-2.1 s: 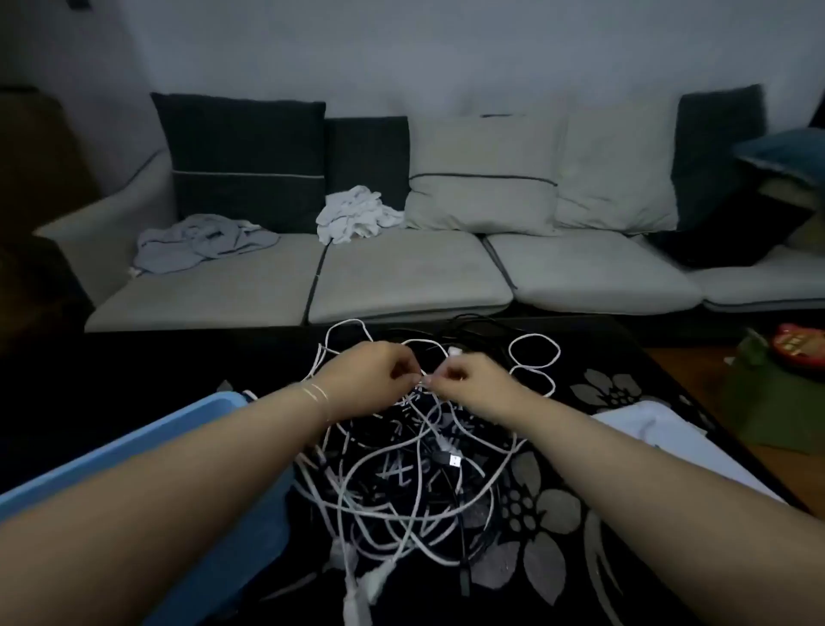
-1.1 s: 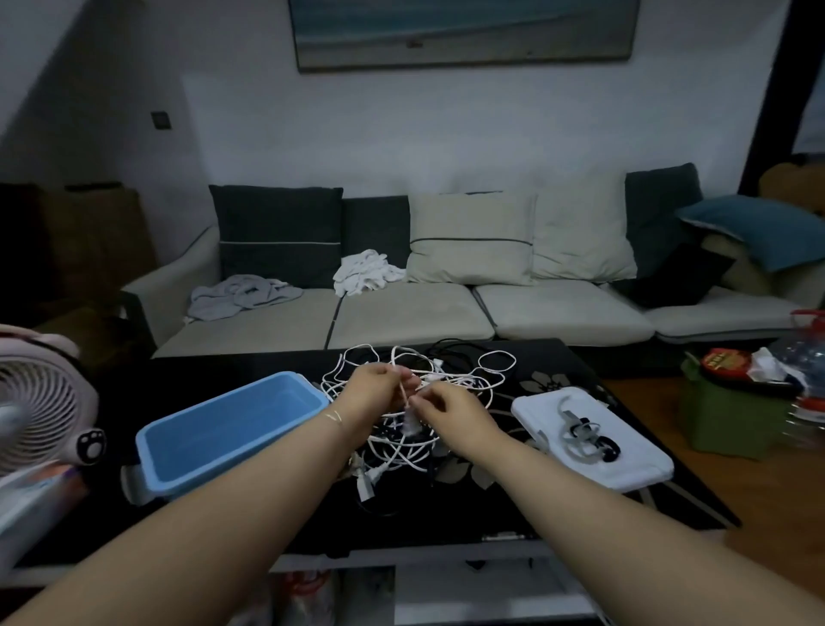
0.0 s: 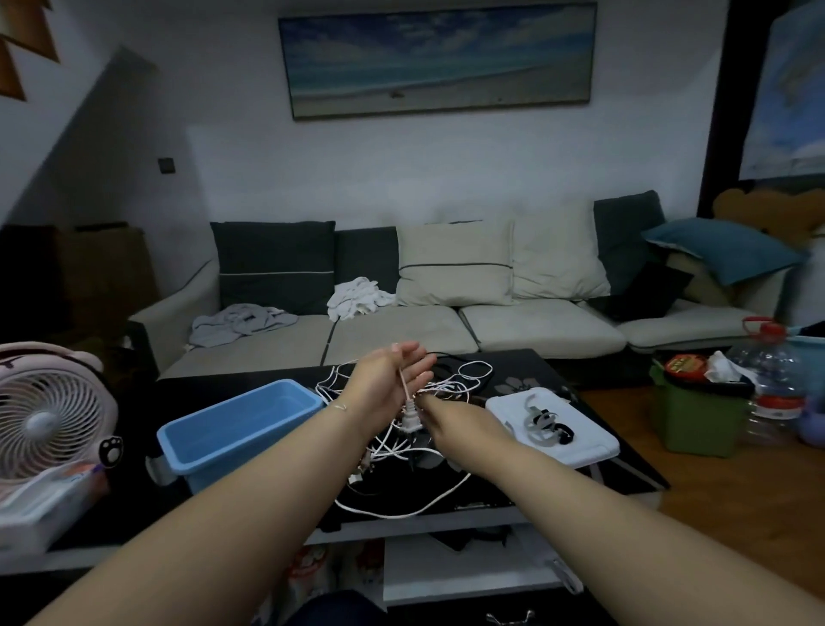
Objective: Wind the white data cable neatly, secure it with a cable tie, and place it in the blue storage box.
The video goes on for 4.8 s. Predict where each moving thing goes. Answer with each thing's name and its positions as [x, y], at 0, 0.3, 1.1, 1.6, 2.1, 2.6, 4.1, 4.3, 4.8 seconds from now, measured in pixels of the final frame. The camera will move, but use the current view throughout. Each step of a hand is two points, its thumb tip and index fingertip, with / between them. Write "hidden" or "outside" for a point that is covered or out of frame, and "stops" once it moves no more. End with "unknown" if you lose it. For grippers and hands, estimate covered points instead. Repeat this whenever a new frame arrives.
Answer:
white data cable: [410, 410] [423, 443] [410, 454] [405, 456] [399, 440] [413, 426] [388, 438] [405, 430] [409, 438]
left hand: [401, 349]/[421, 346] [429, 366]/[442, 379] [421, 411]/[429, 428] [406, 401]/[424, 410] [389, 393]/[407, 389] [398, 406]/[415, 417] [386, 399]/[403, 399] [404, 408]/[417, 414] [414, 416]/[420, 437]
right hand: [417, 406]/[420, 407] [422, 418]/[427, 414] [424, 405]/[436, 408] [427, 408]/[426, 425] [402, 444]/[405, 449] [399, 421]/[400, 437] [399, 455]/[402, 467] [398, 446]/[405, 459] [409, 414]/[429, 431]

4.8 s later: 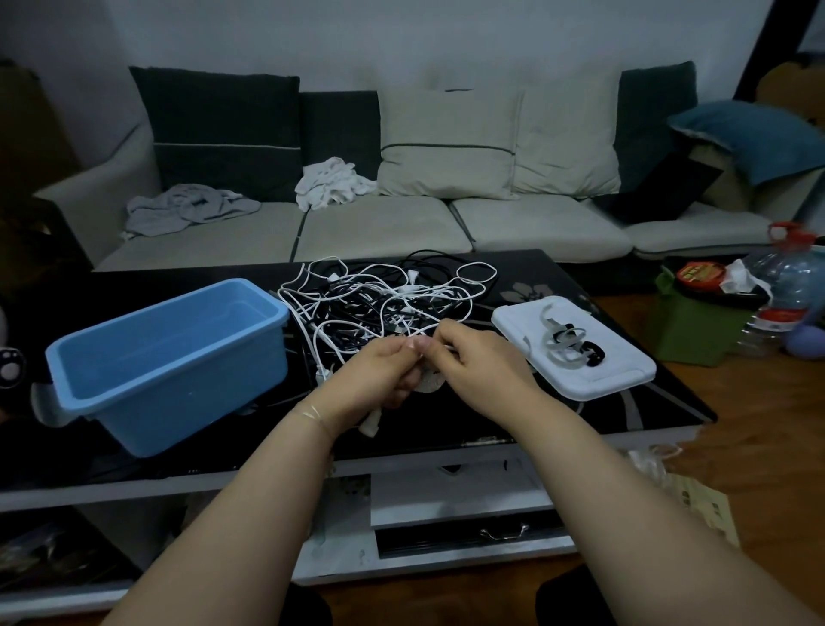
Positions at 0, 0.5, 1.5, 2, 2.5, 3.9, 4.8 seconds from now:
white data cable: [415, 368] [389, 410] [400, 375] [420, 389] [388, 374] [411, 372] [394, 368]
left hand: [421, 337]/[431, 367] [413, 331]/[421, 365] [398, 334]/[412, 355] [413, 340]/[423, 372] [385, 310]/[419, 316] [411, 337]/[418, 368] [394, 308]/[426, 312]
right hand: [416, 336]/[444, 359] [409, 322]/[424, 353] [387, 381]/[411, 380] [412, 333]/[418, 349] [414, 341]/[407, 366] [411, 350]/[448, 355] [403, 352]/[388, 363]

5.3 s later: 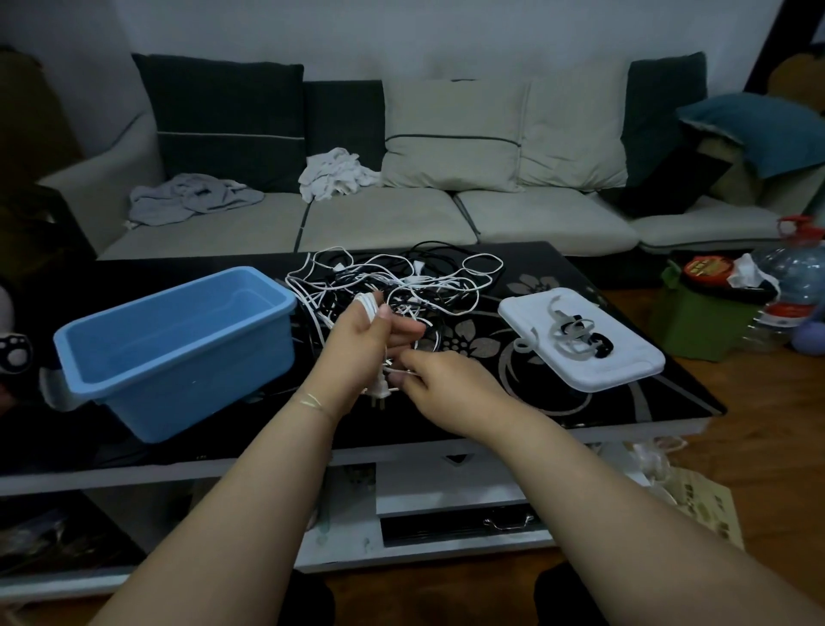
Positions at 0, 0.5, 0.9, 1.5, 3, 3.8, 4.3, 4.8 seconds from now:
white data cable: [387, 361] [419, 374] [423, 385] [401, 351] [412, 380] [442, 384] [479, 355] [475, 351]
left hand: [385, 305]/[387, 292] [418, 306]/[432, 365] [421, 315]/[428, 370] [401, 294]/[451, 312] [417, 311]/[452, 365] [433, 301]/[440, 344] [475, 308]/[477, 327] [467, 315]/[464, 332]
right hand: [389, 368]/[390, 366] [408, 351]/[418, 344] [422, 344]/[421, 337] [429, 316]/[423, 340] [408, 360]/[419, 355] [436, 307]/[446, 347] [491, 300]/[485, 338] [524, 350]/[519, 330]

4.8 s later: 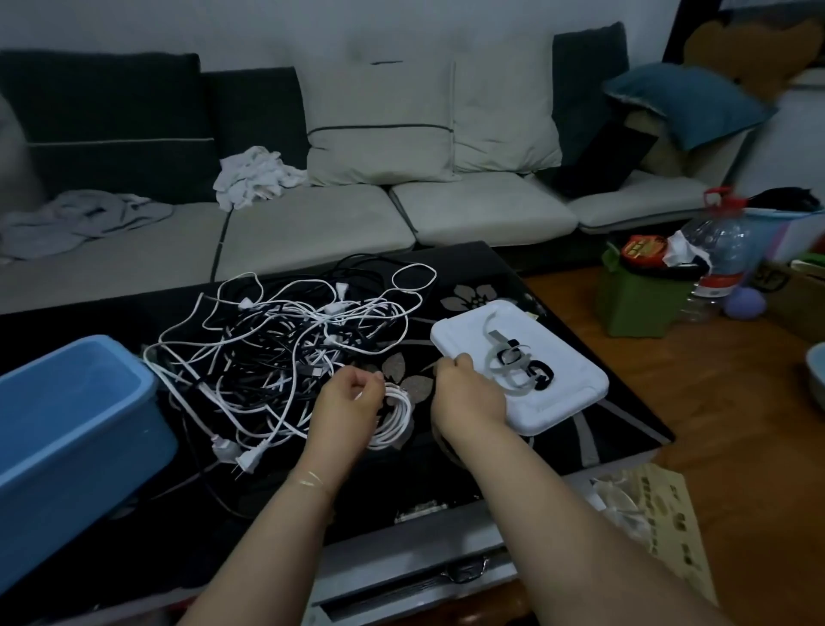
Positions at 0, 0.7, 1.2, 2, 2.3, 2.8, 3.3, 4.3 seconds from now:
white data cable: [391, 416] [346, 406] [324, 416] [328, 404] [319, 414] [316, 420] [309, 423] [328, 425]
grey cable tie: hidden [389, 349] [314, 368] [335, 439] [322, 420] [312, 438] [309, 400] [340, 352]
left hand: [379, 370]/[375, 395] [330, 359]/[328, 384] [291, 350]/[329, 371] [313, 373]/[321, 381] [317, 369]/[328, 369] [312, 376]/[316, 387] [314, 386]/[319, 393] [328, 388]/[324, 386]
right hand: [454, 397]/[447, 370] [391, 344]/[395, 358] [323, 369]/[309, 371] [305, 405]/[306, 386] [311, 404]/[327, 404] [313, 387]/[321, 384] [310, 411]/[301, 375] [326, 373]/[327, 367]

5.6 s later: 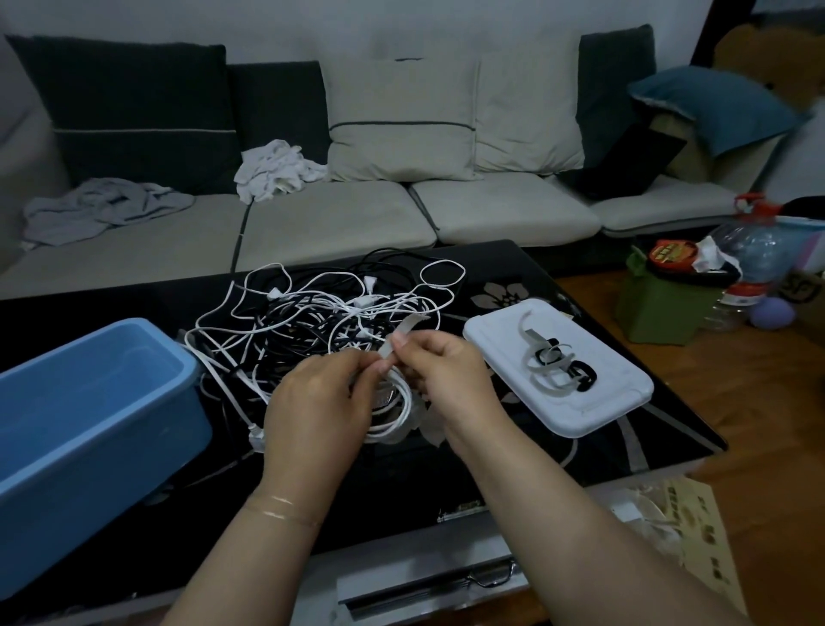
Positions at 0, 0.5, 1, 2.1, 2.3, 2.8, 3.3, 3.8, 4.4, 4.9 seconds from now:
white data cable: [389, 407] [377, 419] [386, 408] [385, 415] [389, 425] [371, 421] [371, 418] [385, 407] [348, 409] [86, 322]
grey cable tie: [401, 333] [369, 361] [379, 357] [382, 377] [382, 386] [354, 374] [366, 374] [377, 372] [338, 375] [42, 305]
left hand: [387, 360]/[379, 365] [376, 371]/[381, 375] [384, 351]/[392, 353] [384, 380]/[372, 386] [388, 397]/[374, 380] [372, 392]/[359, 339] [367, 372]/[373, 364] [374, 363]/[392, 352] [346, 377]/[351, 360] [60, 304]/[58, 285]
right hand: [390, 337]/[386, 352] [368, 354]/[362, 368] [381, 344]/[389, 337] [386, 355]/[399, 352] [385, 359]/[396, 354] [369, 364]/[381, 358] [376, 361]/[387, 358] [390, 343]/[392, 344] [351, 348]/[349, 344] [304, 354]/[306, 349]

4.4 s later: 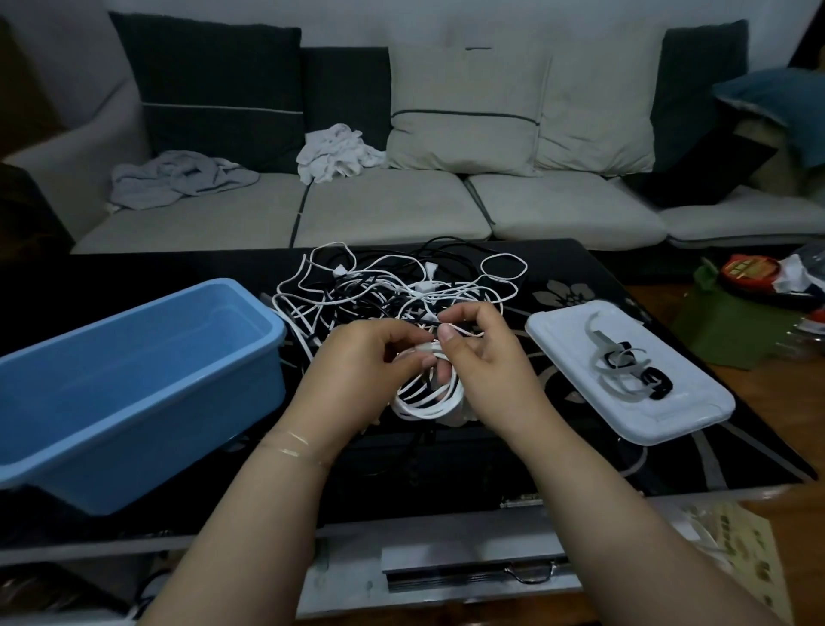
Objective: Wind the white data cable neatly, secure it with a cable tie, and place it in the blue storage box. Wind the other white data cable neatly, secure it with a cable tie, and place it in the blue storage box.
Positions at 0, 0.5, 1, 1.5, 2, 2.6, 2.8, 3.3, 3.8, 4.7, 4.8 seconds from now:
white data cable: [429, 385] [210, 273] [206, 360] [193, 367] stops
grey cable tie: [424, 350] [173, 254] hidden hidden hidden hidden hidden hidden hidden hidden hidden
white data cable: [405, 307] [405, 307] [405, 307] [405, 307] [411, 322] [466, 348] [459, 367] [411, 369] [412, 381] [439, 363] [442, 362]
left hand: [433, 353]/[437, 337] [186, 255]/[188, 237] [172, 315]/[158, 295] [390, 362]/[371, 356] [387, 338]/[386, 334] [460, 337]/[480, 372] [465, 337]/[486, 368] [393, 282]/[433, 287] [431, 312]/[452, 317] [450, 338]/[481, 380] [456, 325]/[487, 355]
right hand: [439, 325]/[438, 321] [390, 327]/[392, 323] [379, 367]/[377, 359] [416, 371]/[404, 361] [455, 365]/[444, 355] [472, 334]/[470, 351] [465, 340]/[462, 340] [423, 393]/[425, 397] [405, 403]/[414, 409] [453, 335]/[464, 348] [458, 330]/[457, 343]

